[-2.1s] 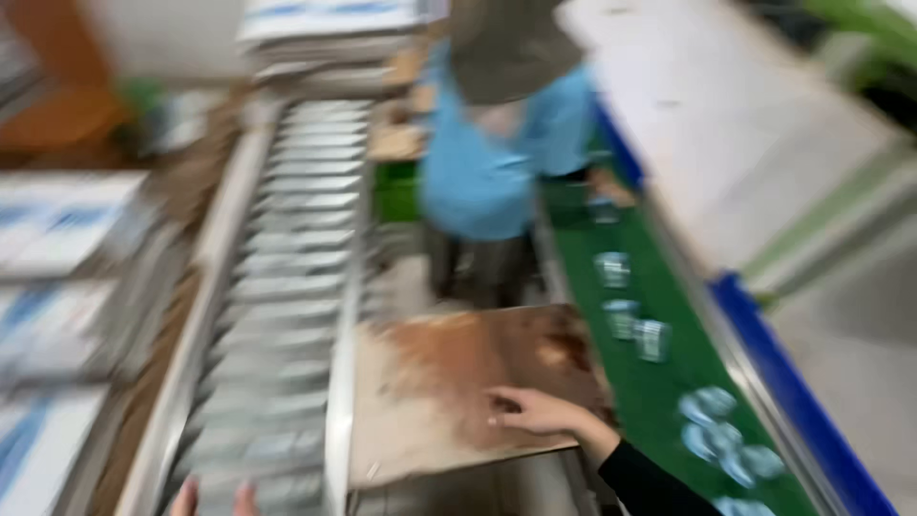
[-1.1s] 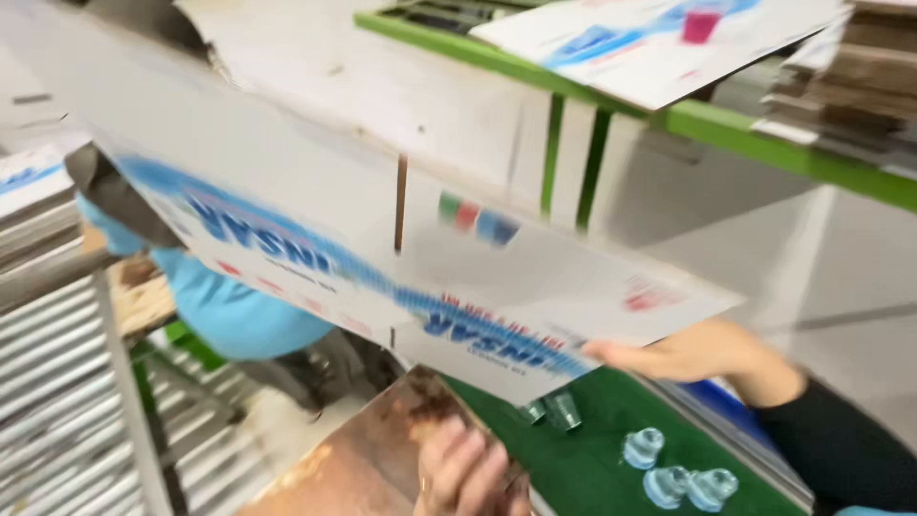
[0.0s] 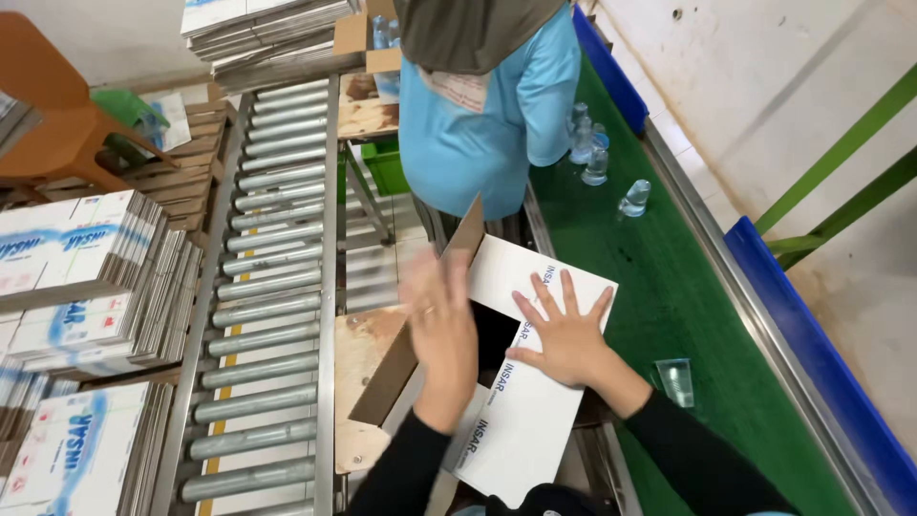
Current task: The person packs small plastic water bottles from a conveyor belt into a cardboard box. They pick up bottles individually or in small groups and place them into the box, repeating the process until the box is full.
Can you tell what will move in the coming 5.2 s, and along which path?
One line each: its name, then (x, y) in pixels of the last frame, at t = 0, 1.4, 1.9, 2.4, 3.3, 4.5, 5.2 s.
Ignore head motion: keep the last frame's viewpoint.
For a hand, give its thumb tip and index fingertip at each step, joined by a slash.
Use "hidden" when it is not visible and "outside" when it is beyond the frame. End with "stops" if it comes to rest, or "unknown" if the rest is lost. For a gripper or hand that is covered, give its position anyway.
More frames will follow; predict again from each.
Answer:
cardboard box: (487, 365) (477, 367) (492, 327) (523, 334) stops
bunch of sealed water cups: hidden hidden outside outside outside (531, 338) (531, 338)
bunch of sealed water cups: hidden hidden hidden hidden (707, 388) (482, 303) (482, 303)
bunch of sealed water cups: hidden hidden hidden hidden (693, 308) (693, 308) (761, 433)
bunch of sealed water cups: hidden hidden hidden hidden hidden (723, 417) outside
left hand: (474, 337)/(451, 307) (433, 398)/(398, 367) (443, 356)/(407, 323) (736, 512)/(745, 479) (734, 409)/(713, 387) (584, 352)/(589, 324) (749, 477)/(750, 444)
right hand: (508, 360)/(517, 295) (529, 392)/(546, 326) (581, 473)/(576, 461) outside outside (666, 417)/(684, 384) outside

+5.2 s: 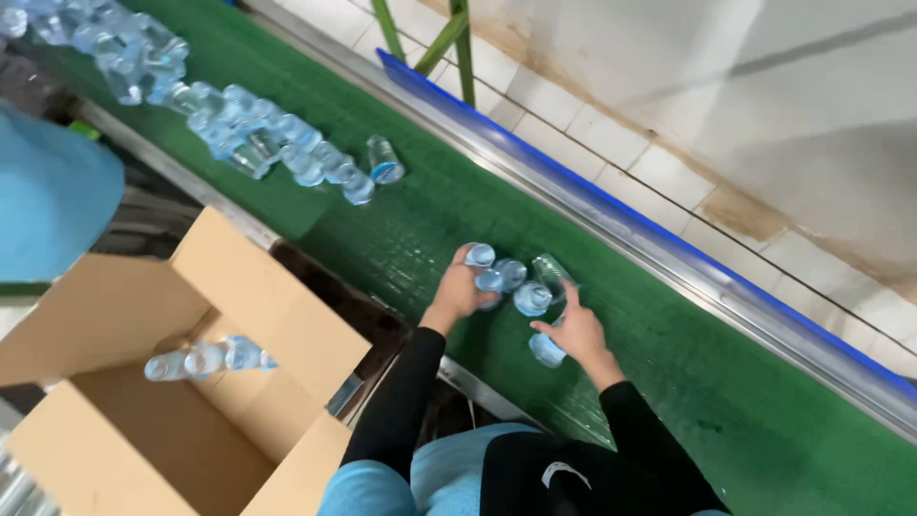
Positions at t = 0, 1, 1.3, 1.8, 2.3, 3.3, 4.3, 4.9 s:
bunch of sealed water cups: (487, 271) (240, 387) (240, 398) (240, 398) (240, 398) (240, 398) hidden hidden
bunch of sealed water cups: (542, 330) (280, 387) (306, 400) (306, 400) (306, 400) (306, 400) hidden hidden
bunch of sealed water cups: hidden (417, 217) (417, 217) (459, 263) (281, 427) (269, 462) stops
bunch of sealed water cups: hidden (549, 368) (613, 343) (529, 341) (387, 276) (233, 323) hidden hidden
bunch of sealed water cups: hidden hidden hidden hidden hidden (491, 321) (192, 347) (239, 332)
bunch of sealed water cups: hidden hidden hidden hidden hidden (555, 303) (533, 290) (236, 345)
left hand: (503, 306)/(494, 275) (275, 386)/(263, 385) (478, 306)/(461, 273) (511, 306)/(487, 280) (306, 442)/(275, 442) (490, 356)/(467, 349) (262, 352)/(204, 352) (284, 362)/(245, 349)
right hand: (536, 331)/(561, 293) (314, 420)/(290, 412) (585, 336)/(600, 311) (534, 323)/(542, 319) (409, 281)/(410, 244) (554, 327)/(585, 278) (526, 335)/(527, 295) (317, 320)/(298, 297)

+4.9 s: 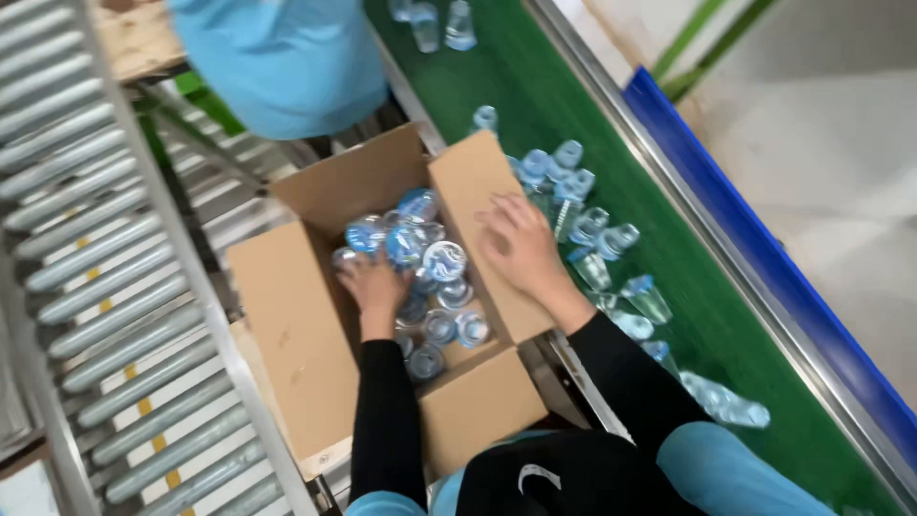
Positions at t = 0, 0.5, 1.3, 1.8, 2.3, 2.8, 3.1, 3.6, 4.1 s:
bunch of sealed water cups: (383, 239) (355, 245) hidden hidden hidden hidden hidden hidden hidden
bunch of sealed water cups: hidden (616, 345) (361, 265) (360, 282) (354, 286) (354, 286) (354, 286) (354, 286) hidden
bunch of sealed water cups: hidden (717, 313) (616, 352) (396, 263) (430, 300) (436, 308) (436, 308) (436, 308) hidden
bunch of sealed water cups: hidden hidden hidden hidden hidden (595, 328) (631, 414) (682, 417) (376, 411)
bunch of sealed water cups: hidden hidden hidden hidden hidden (658, 370) (689, 386) (728, 344) (386, 304)
left hand: (414, 282)/(382, 257) (636, 350)/(602, 347) (419, 287)/(371, 268) (404, 307)/(400, 309) (386, 290)/(417, 306) (573, 308)/(567, 338) (645, 420)/(622, 409) (702, 451)/(695, 424) (428, 467)/(371, 380)
right hand: (485, 251)/(479, 224) (690, 336)/(711, 316) (614, 398)/(597, 359) (428, 263)/(416, 244) (456, 318)/(447, 311) (623, 375)/(655, 384) (665, 399)/(670, 403) (698, 382)/(720, 362) (432, 390)/(396, 338)

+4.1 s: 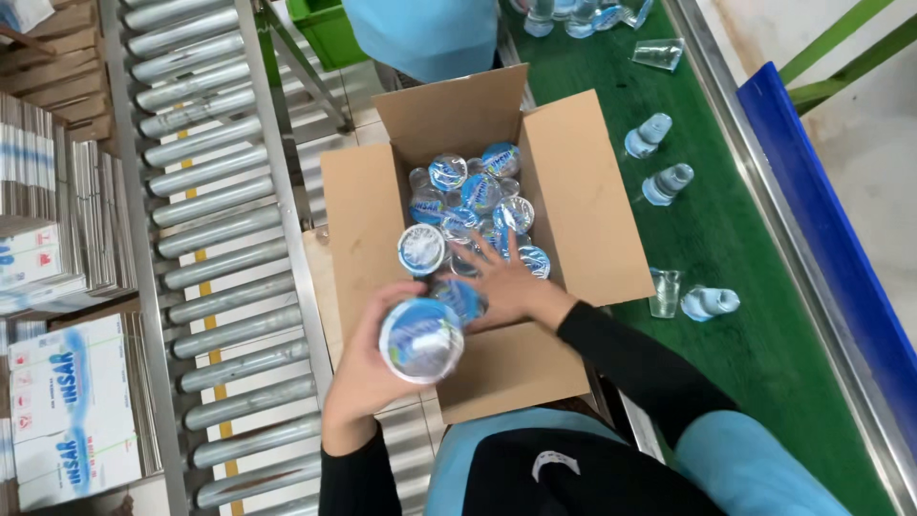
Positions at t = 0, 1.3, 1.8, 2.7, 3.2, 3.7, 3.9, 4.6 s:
bunch of sealed water cups: (428, 330) (416, 301) (416, 301) hidden hidden hidden hidden hidden
bunch of sealed water cups: (451, 254) (445, 290) (445, 290) hidden hidden hidden hidden hidden
bunch of sealed water cups: (658, 159) (658, 159) (700, 300) (411, 262) (410, 217) (413, 228) stops
bunch of sealed water cups: (709, 302) (735, 432) (764, 440) (668, 209) (456, 201) (477, 216) stops
bunch of sealed water cups: hidden hidden hidden hidden (639, 237) (639, 237) (669, 285) (504, 301)
bunch of sealed water cups: hidden hidden hidden hidden hidden (657, 364) (722, 470) (696, 329)
left hand: (460, 395)/(431, 302) (680, 378)/(687, 346) (721, 332)/(701, 309) (438, 284)/(426, 277) (446, 242)/(418, 212) (676, 338)/(674, 303) (682, 328)/(680, 285) (522, 337)/(506, 317)
right hand: (474, 341)/(454, 283) (714, 426)/(747, 421) (779, 440)/(770, 432) (679, 211)/(699, 187) (464, 233)/(462, 190) (669, 367)/(677, 358) (752, 454)/(742, 454) (701, 341)/(725, 327)

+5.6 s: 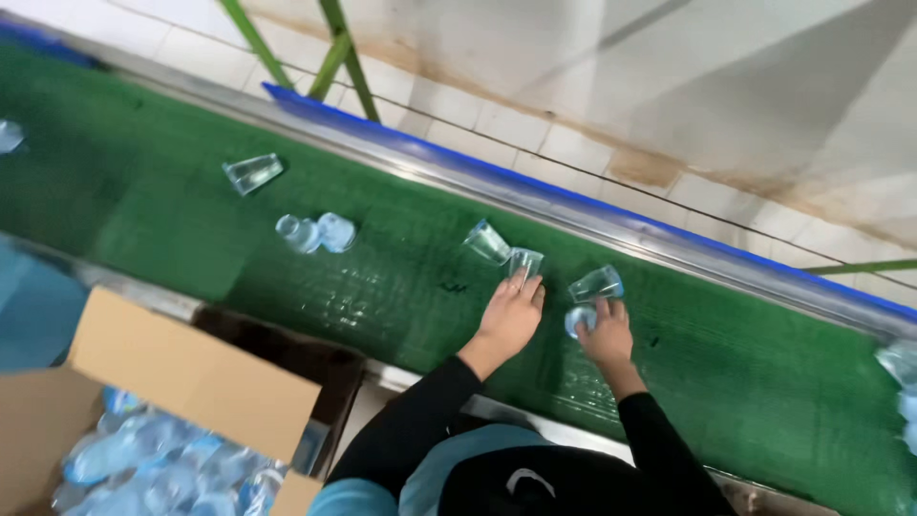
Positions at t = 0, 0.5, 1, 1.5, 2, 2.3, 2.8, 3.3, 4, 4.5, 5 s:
bunch of sealed water cups: (509, 255) (523, 281) (429, 399) outside outside (261, 511) hidden hidden hidden hidden hidden
bunch of sealed water cups: (587, 304) (642, 304) (393, 289) (127, 429) (132, 386) (132, 386) hidden hidden hidden hidden hidden
bunch of sealed water cups: hidden hidden hidden hidden hidden hidden (477, 360) (516, 321) outside (58, 513) outside
bunch of sealed water cups: hidden hidden hidden hidden hidden hidden (523, 338) (568, 315) (522, 345) (81, 430) (14, 498)
left hand: (542, 315)/(552, 289) (569, 302)/(565, 291) (434, 456)/(424, 430) outside outside outside (469, 394)/(466, 380) (531, 313)/(516, 307) outside (112, 500)/(57, 499) outside/(70, 485)
right hand: (577, 334)/(592, 304) (655, 342)/(648, 308) (419, 320)/(391, 294) (99, 480)/(36, 491) outside/(256, 500) (308, 508)/(291, 474) (507, 395)/(515, 313) (552, 330)/(592, 319) (512, 363)/(533, 354) outside/(79, 471) (263, 397)/(301, 306)

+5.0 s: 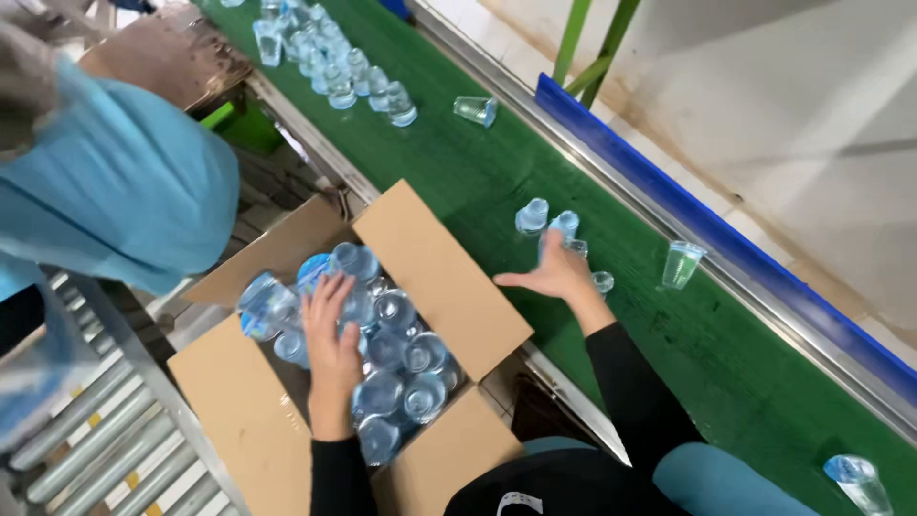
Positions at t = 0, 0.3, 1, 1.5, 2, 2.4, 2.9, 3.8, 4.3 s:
bunch of sealed water cups: (269, 305) (269, 305) (269, 305) (269, 305) (252, 308) (257, 328) stops
bunch of sealed water cups: (552, 229) (552, 229) (541, 286) (322, 384) (329, 376) (329, 376) (329, 376) (329, 376) hidden
bunch of sealed water cups: (595, 280) (638, 328) (736, 325) (457, 252) (358, 304) stops
sealed water cup: hidden hidden hidden (514, 259) (514, 259) (514, 259) (597, 276) (345, 459) (343, 456)
bunch of sealed water cups: (682, 264) (682, 264) (682, 264) (682, 264) (682, 264) (682, 264) (740, 329) (598, 286) (435, 344)
left hand: (366, 326)/(361, 286) (549, 282)/(532, 305) (560, 307)/(535, 283) (395, 405)/(340, 389) (303, 315)/(252, 311) (557, 293)/(538, 251) (600, 294)/(603, 280) (388, 461)/(348, 428) (456, 406)/(427, 364)
right hand: (491, 295)/(536, 241) (601, 352)/(646, 325) (712, 317)/(741, 316) (450, 321)/(466, 275) (453, 329)/(449, 307) (689, 310)/(677, 307) (783, 319)/(734, 352) (586, 318)/(607, 291) (455, 396)/(449, 363)

